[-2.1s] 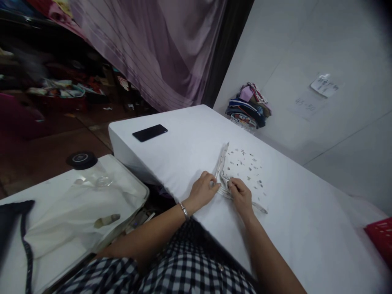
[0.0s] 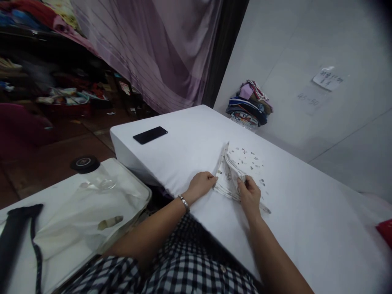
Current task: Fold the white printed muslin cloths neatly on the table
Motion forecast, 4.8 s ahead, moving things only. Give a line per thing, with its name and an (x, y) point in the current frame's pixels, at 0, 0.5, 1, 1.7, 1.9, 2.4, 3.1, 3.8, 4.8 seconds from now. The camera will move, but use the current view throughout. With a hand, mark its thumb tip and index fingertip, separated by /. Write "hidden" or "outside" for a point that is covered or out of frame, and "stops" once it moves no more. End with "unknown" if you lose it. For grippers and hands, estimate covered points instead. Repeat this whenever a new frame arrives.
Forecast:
left hand: (217, 177)/(213, 183) (223, 182)/(217, 186) (224, 184)/(219, 187) (217, 187)/(214, 188) (215, 187)/(213, 188) (215, 187)/(213, 189) (222, 181)/(215, 178) stops
right hand: (239, 180)/(241, 184) (230, 186)/(226, 179) (225, 190)/(223, 178) (242, 183)/(239, 173) (230, 187)/(223, 179) (228, 190)/(221, 182) (230, 191)/(227, 180) (266, 213)/(270, 199) (250, 211)/(246, 203)

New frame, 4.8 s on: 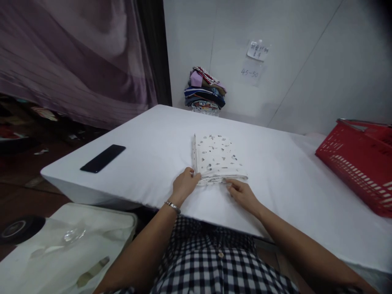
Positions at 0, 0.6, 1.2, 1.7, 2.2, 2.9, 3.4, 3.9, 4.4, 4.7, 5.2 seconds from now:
left hand: (199, 174)/(194, 174) (198, 173)/(194, 174) (204, 177)/(200, 167) (201, 172)/(203, 169) (197, 177)/(201, 173) (198, 175)/(200, 171) (198, 174)/(200, 171) (198, 174)/(199, 172) (200, 179)/(203, 174) (205, 184)/(208, 176) (205, 186)/(199, 177)
right hand: (230, 187)/(225, 182) (215, 193)/(212, 181) (211, 187)/(211, 177) (208, 188)/(212, 175) (214, 192)/(209, 185) (233, 181)/(229, 177) (229, 188)/(222, 179) (239, 187)/(234, 177) (249, 187)/(244, 180) (250, 188)/(245, 181) (248, 180)/(246, 168)

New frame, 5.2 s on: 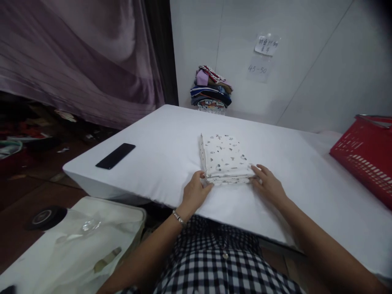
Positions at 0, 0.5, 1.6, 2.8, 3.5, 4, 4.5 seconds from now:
folded white printed muslin cloths: (225, 158) (227, 158) (222, 156) (226, 163) (226, 164) (227, 163) (232, 151)
left hand: (211, 184)/(204, 174) (207, 184)/(207, 175) (225, 183)/(219, 169) (217, 149)/(211, 141) (203, 136)/(200, 139) (207, 140)/(204, 142) (208, 148)/(207, 152)
right hand: (254, 178)/(252, 167) (257, 177)/(250, 169) (229, 164)/(231, 154) (223, 142)/(227, 136) (227, 141)/(230, 137) (245, 163)/(251, 158) (247, 136)/(246, 130)

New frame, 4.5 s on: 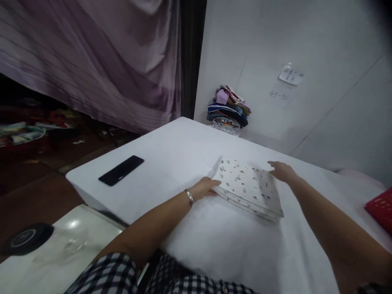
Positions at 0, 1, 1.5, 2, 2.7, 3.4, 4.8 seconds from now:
folded white printed muslin cloths: (248, 186) (245, 185) (246, 185) (246, 185) (246, 186) (241, 182) (242, 185)
left hand: (222, 180)/(219, 182) (216, 189)/(216, 180) (211, 189)/(215, 186) (211, 189)/(215, 186) (216, 185)/(214, 185) (215, 185)/(214, 187) (220, 192)/(220, 194)
right hand: (266, 170)/(265, 162) (220, 185)/(217, 182) (222, 184)/(220, 185) (219, 186)/(217, 183) (219, 187)/(216, 186) (262, 214)/(257, 202) (258, 198)/(255, 193)

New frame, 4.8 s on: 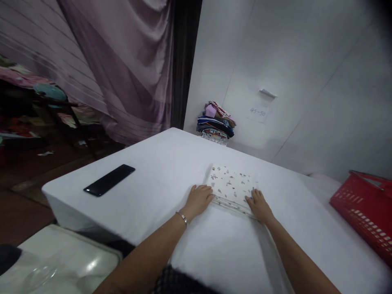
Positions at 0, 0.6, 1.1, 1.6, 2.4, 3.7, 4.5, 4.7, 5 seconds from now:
folded white printed muslin cloths: (233, 189) (235, 189) (236, 190) (234, 191) (231, 194) (236, 188) (234, 189) (237, 193) (239, 200)
left hand: (213, 195)/(213, 198) (223, 188)/(218, 178) (224, 188)/(219, 179) (224, 189)/(220, 178) (224, 189)/(218, 179) (216, 177)/(210, 171) (215, 178)/(210, 181) (216, 182)/(211, 184) (219, 184)/(215, 188)
right hand: (247, 201)/(244, 196) (250, 198)/(251, 193) (246, 186)/(248, 182) (221, 174)/(219, 170) (212, 166)/(213, 164) (268, 202)/(264, 201) (263, 200)/(258, 202) (265, 206)/(259, 208) (268, 216)/(264, 219)

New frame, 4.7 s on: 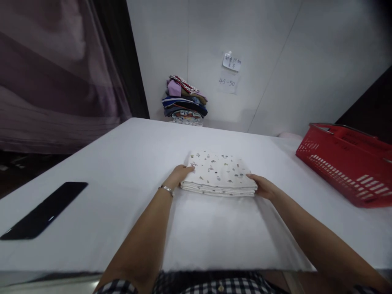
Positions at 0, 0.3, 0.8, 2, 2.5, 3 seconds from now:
folded white printed muslin cloths: (219, 173) (222, 179) (214, 187) (217, 194) (223, 191) (258, 182)
left hand: (196, 168)/(191, 171) (198, 170)/(196, 175) (188, 164)/(186, 172) (192, 174)/(192, 179) (200, 177)/(198, 179) (259, 185)/(255, 174)
right hand: (247, 177)/(242, 180) (250, 185)/(247, 188) (246, 178)/(248, 184) (247, 191)/(244, 202) (249, 185)/(245, 183) (269, 193)/(260, 177)

